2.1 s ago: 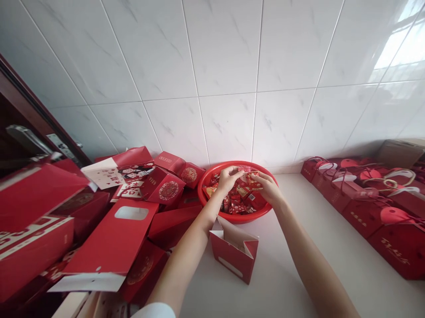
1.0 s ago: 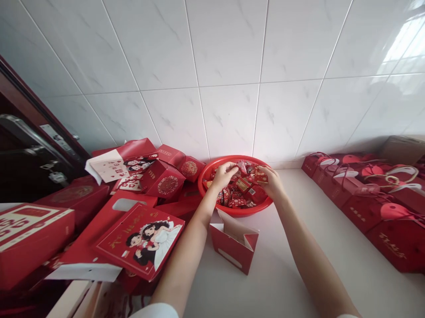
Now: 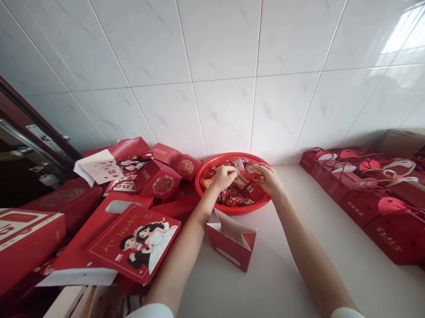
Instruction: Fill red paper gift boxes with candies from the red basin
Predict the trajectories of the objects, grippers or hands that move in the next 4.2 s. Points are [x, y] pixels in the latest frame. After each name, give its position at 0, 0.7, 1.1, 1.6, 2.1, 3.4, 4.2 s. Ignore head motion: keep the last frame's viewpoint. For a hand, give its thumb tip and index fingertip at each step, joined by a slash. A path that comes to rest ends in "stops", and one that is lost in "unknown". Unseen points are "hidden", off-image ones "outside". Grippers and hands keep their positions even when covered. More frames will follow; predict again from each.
handful of red wrapped candies: [256, 172] [257, 174] [258, 175] [258, 174] [258, 174] [268, 171] [251, 209]
left hand: [234, 176]/[241, 179] [237, 204]/[240, 198] [235, 200]/[244, 198] [236, 175]/[241, 164] [235, 173]/[237, 162] [240, 169]/[236, 160] [225, 222]/[233, 221]
right hand: [252, 165]/[254, 165] [253, 166]/[254, 165] [252, 167]/[255, 166] [253, 166]/[255, 165] [253, 165]/[253, 164] [261, 163]/[260, 161] [240, 210]/[238, 199]

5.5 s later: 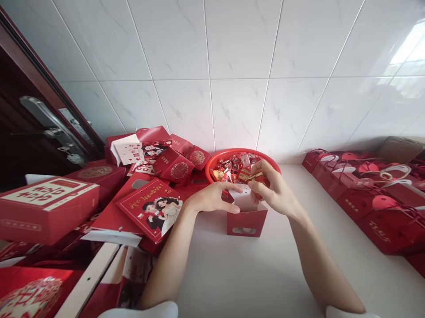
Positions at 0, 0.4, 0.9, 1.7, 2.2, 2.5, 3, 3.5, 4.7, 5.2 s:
red paper gift box with clear window: [246, 214] [246, 216] [250, 213] [256, 222] [247, 217] [247, 217] [257, 218] [246, 206] [252, 198] [252, 199]
handful of red wrapped candies: [256, 184] [249, 195] hidden hidden hidden hidden hidden hidden hidden hidden
left hand: [240, 213]/[243, 194] [240, 212]/[243, 189] [246, 204]/[251, 188] [250, 207]/[257, 194] [234, 180]/[231, 160] [250, 195]/[255, 186] [250, 200]/[246, 206] [237, 172]/[235, 177] [240, 176]/[237, 163] [239, 175]/[237, 166]
right hand: [249, 184]/[252, 178] [244, 187]/[241, 187] [244, 196]/[240, 188] [249, 197]/[247, 206] [269, 178]/[268, 152] [253, 192]/[246, 181] [262, 196]/[254, 180] [260, 174]/[246, 171] [263, 168]/[258, 171] [270, 159]/[252, 168]

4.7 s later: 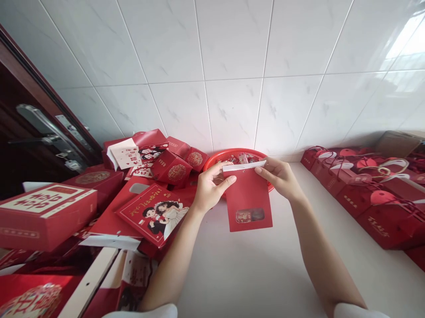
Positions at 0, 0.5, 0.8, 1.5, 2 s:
red paper gift box with clear window: [248, 198] [247, 199] [248, 202] [251, 197] [259, 199]
left hand: [236, 177]/[233, 163] [235, 176]/[233, 167] [234, 177]/[234, 172] [240, 176]/[242, 173] [251, 182]/[252, 178]
right hand: [258, 168]/[255, 171] [265, 159]/[248, 168] [254, 169]/[247, 168] [259, 169]/[253, 170] [260, 176]/[254, 177]

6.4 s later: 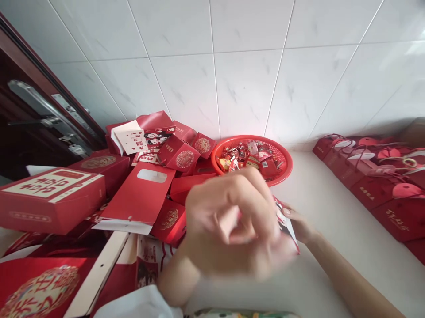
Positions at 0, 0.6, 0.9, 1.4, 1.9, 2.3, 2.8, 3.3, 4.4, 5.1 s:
red gift box with wedding couple picture: [284, 223] [263, 204] [246, 200] [246, 213] [246, 214] [249, 216] stops
handful of red and gold wrapped candies: hidden hidden hidden hidden hidden hidden hidden [253, 158] [255, 150] [258, 151]
left hand: [256, 211]/[254, 208] [252, 172]/[244, 186] [258, 175]/[249, 184] [264, 197]/[255, 198] [261, 195]/[253, 201] [265, 188]/[259, 195] [247, 157]/[247, 160] [241, 157]/[244, 155] [252, 147]/[249, 147] [258, 160]/[254, 155]

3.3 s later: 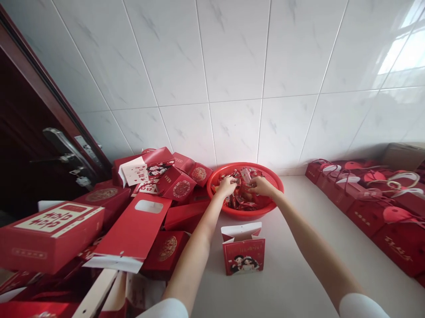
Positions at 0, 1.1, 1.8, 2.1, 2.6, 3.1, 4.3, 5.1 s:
handful of red and gold wrapped candies: [247, 185] [246, 178] [249, 179] [248, 182] [243, 180] [241, 182] [229, 174] [230, 176]
left hand: [236, 184]/[238, 182] [243, 175]/[242, 175] [250, 187]/[247, 182] [248, 187]/[243, 176] [242, 176]/[241, 177] [240, 171]/[237, 179] [227, 171]/[227, 173] [229, 173]/[228, 177]
right hand: [247, 188]/[250, 188] [250, 176]/[249, 176] [250, 176]/[252, 176] [245, 183]/[248, 183] [246, 182]/[245, 177] [244, 185]/[243, 182] [249, 200]/[246, 188] [253, 187]/[252, 187]

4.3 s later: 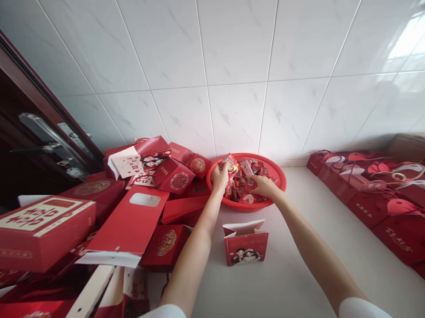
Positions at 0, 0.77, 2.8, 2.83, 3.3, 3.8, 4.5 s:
right hand: [250, 192]/[247, 180] [255, 179]/[253, 179] [246, 191]/[242, 187] stops

